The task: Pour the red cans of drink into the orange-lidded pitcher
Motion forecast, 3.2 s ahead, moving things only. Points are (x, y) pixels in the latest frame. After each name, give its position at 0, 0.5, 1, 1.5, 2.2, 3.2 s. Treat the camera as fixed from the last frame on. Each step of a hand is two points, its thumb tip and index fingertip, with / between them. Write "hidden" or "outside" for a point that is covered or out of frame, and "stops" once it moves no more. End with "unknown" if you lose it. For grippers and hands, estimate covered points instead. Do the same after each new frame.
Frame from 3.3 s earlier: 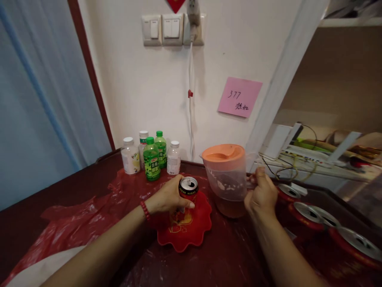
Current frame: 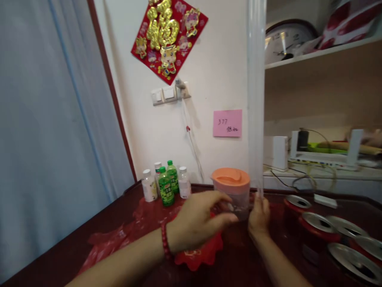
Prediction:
green plastic bottle: (166, 187) (166, 187) (170, 182) (175, 175) (195, 195) (193, 194)
left hand: (237, 220)/(235, 205) (156, 190)/(151, 181) unknown

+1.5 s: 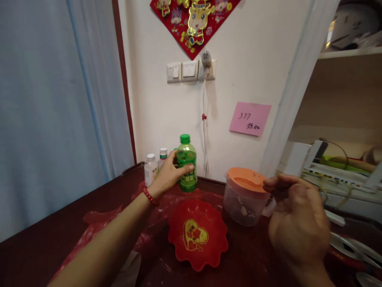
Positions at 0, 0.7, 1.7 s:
green plastic bottle: (186, 165) (211, 193) (211, 192)
left hand: (192, 167)/(186, 154) (199, 200)/(217, 177) (199, 197)/(216, 176)
right hand: (296, 185)/(285, 179) (236, 189)/(234, 189) (231, 199)/(232, 186)

